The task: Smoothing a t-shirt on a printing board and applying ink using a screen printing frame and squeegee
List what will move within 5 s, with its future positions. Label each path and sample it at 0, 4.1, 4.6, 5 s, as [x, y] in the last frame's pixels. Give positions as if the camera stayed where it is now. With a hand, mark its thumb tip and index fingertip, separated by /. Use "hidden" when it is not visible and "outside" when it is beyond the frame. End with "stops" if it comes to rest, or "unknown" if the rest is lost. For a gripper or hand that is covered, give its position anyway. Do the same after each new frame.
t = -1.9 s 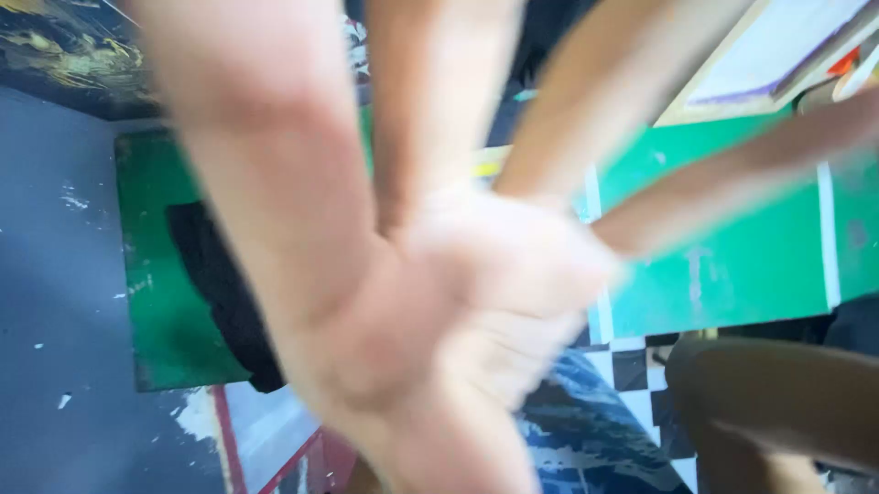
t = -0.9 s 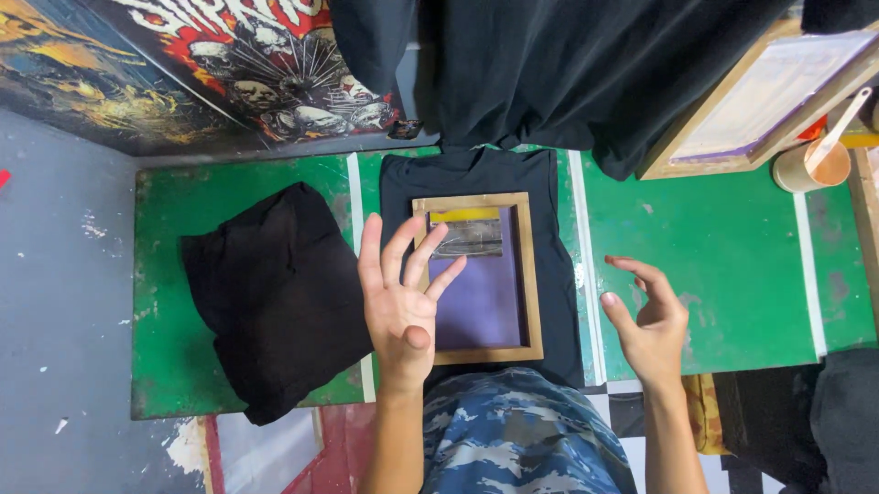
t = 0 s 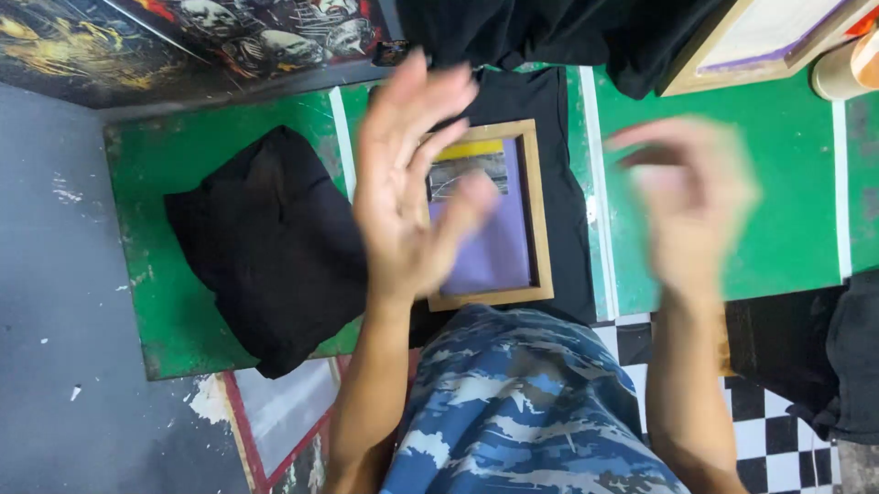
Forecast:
wooden screen printing frame with purple mesh: [483, 215] [483, 215] [483, 215] [467, 226]
squeegee with yellow blade: [467, 169] [473, 277] [473, 266] [470, 195]
left hand: [488, 201]/[419, 81] [470, 269]/[463, 221] [463, 296]/[476, 246] [461, 211]/[467, 184]

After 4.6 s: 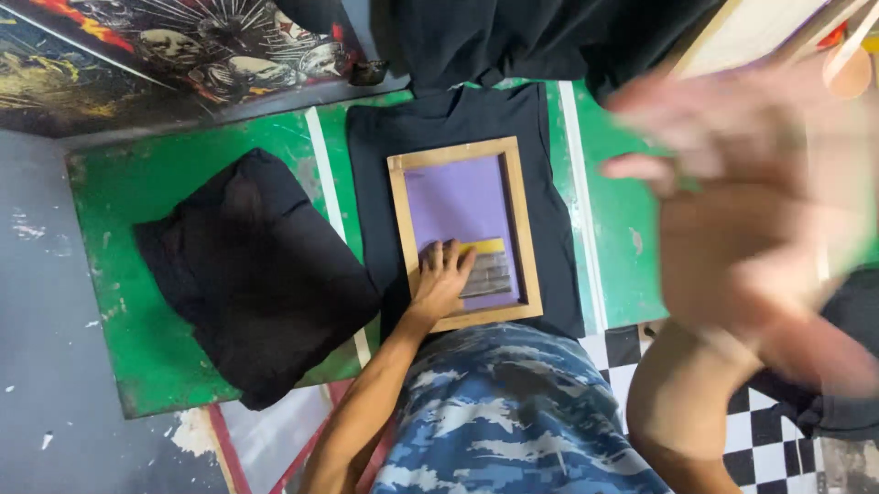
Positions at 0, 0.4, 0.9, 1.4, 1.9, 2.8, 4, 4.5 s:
wooden screen printing frame with purple mesh: [464, 233] [463, 232] [455, 225] [455, 225] [454, 217] stops
squeegee with yellow blade: [470, 270] [465, 195] [469, 257] [454, 179] [479, 278] [470, 260] [458, 211] [468, 262]
left hand: [460, 301]/[472, 250] [457, 214]/[461, 187] [457, 269]/[464, 247] [443, 205]/[448, 181] [461, 302]/[469, 279] [459, 282]/[466, 262] [445, 236]/[451, 212] [453, 271]/[461, 249]
right hand: [662, 216]/[615, 159] [509, 239]/[524, 210] [520, 234]/[519, 213] [519, 232]/[519, 213] [518, 226]/[518, 208] stops

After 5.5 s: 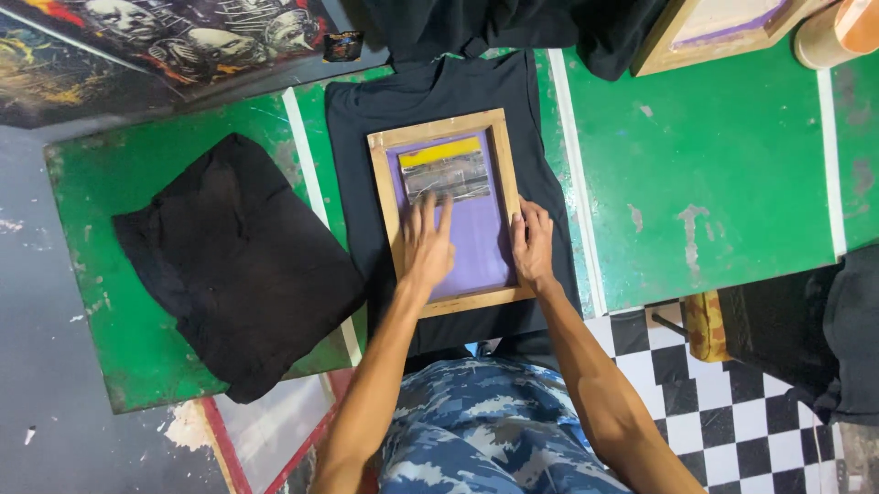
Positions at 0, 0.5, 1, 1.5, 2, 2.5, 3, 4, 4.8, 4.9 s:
wooden screen printing frame with purple mesh: [452, 213] [446, 205] [451, 209] [457, 205] [451, 198] [441, 209] [435, 203] [430, 207] stops
squeegee with yellow blade: [444, 173] [444, 173] [444, 173] [444, 173] [444, 173] [444, 173] [444, 173] [413, 158] [405, 151] [406, 150]
left hand: [449, 249]/[449, 201] [444, 307]/[445, 289] [437, 308]/[412, 285] [430, 284]/[400, 259] [427, 281]/[398, 256] [426, 306]/[408, 287] [426, 308]/[409, 288] [425, 174]/[424, 157] [414, 157]/[413, 146] [415, 162]/[414, 149]
right hand: [517, 215]/[518, 195] [513, 294]/[510, 273] [521, 293]/[521, 269] [535, 261]/[552, 219] [535, 268]/[551, 216] [516, 289]/[531, 238] [497, 258]/[510, 238] [494, 217]/[499, 201] stops

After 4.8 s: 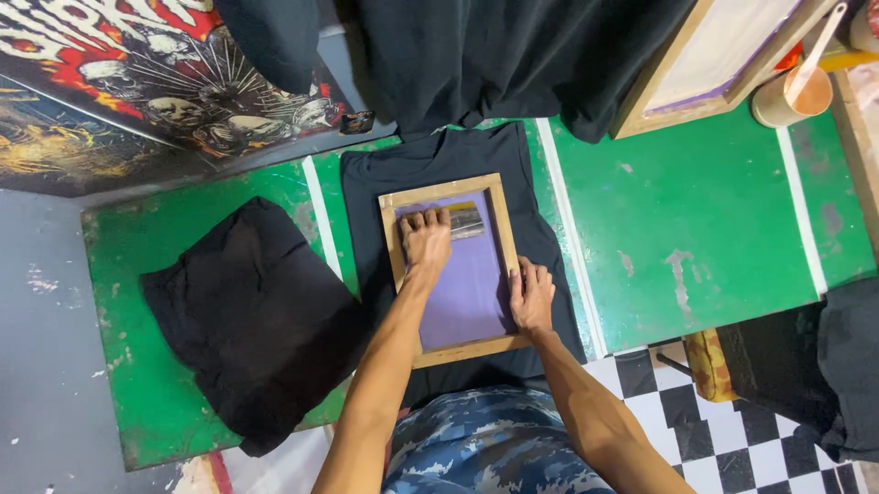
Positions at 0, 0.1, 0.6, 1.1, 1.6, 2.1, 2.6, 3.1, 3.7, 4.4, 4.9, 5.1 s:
squeegee with yellow blade: [444, 224] [444, 223] [461, 310] [446, 234] [459, 305] [449, 224] [463, 314] [446, 222] [464, 319] [438, 224] [431, 241] [431, 241]
left hand: [440, 224]/[439, 214] [441, 228]/[440, 216] [457, 306]/[457, 296] [441, 234]/[442, 222] [455, 305]/[454, 288] [447, 223]/[450, 210] [462, 306]/[463, 289] [445, 222]/[446, 205] [461, 315]/[464, 296] [442, 264]/[443, 217] [440, 349]/[442, 342] [446, 358]/[442, 354]
right hand: [514, 272]/[517, 258] [513, 272]/[516, 259] [511, 273]/[515, 259] [513, 272]/[516, 259] [512, 270]/[516, 255] [516, 270]/[518, 257] [512, 267]/[516, 250] [514, 266]/[516, 250] [513, 261]/[514, 247] [508, 260]/[511, 247] [504, 342]/[497, 317] [503, 355]/[503, 334]

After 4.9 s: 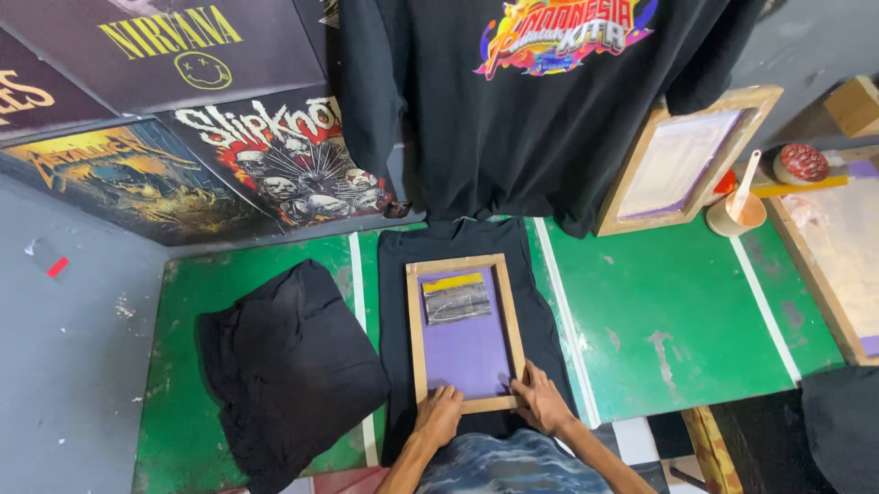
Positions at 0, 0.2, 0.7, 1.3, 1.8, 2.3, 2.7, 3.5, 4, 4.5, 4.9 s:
wooden screen printing frame with purple mesh: [467, 332] [467, 340] [462, 335] [466, 334] [468, 333] [468, 333] [469, 351] [467, 345] stops
squeegee with yellow blade: [456, 298] [456, 298] [456, 298] [456, 298] [456, 298] [456, 298] [456, 298] [469, 380] [456, 309] [470, 400] [458, 308]
left hand: [455, 412]/[458, 405] [461, 420]/[457, 414] [459, 416]/[458, 399] [461, 413]/[460, 397] [462, 410]/[458, 395] [461, 414]/[457, 398] [468, 378]/[461, 356] [466, 386]/[471, 364] [454, 324]/[458, 303] [464, 415]/[468, 388] [450, 323]/[455, 301]
right hand: [515, 411]/[509, 385] [514, 422]/[515, 399] [510, 413]/[513, 391] [514, 407]/[517, 389] [515, 406]/[517, 386] [515, 412]/[516, 394] [515, 386]/[525, 357] [518, 369]/[523, 355] [514, 369]/[523, 361] [513, 371]/[522, 370] [515, 370]/[519, 374]

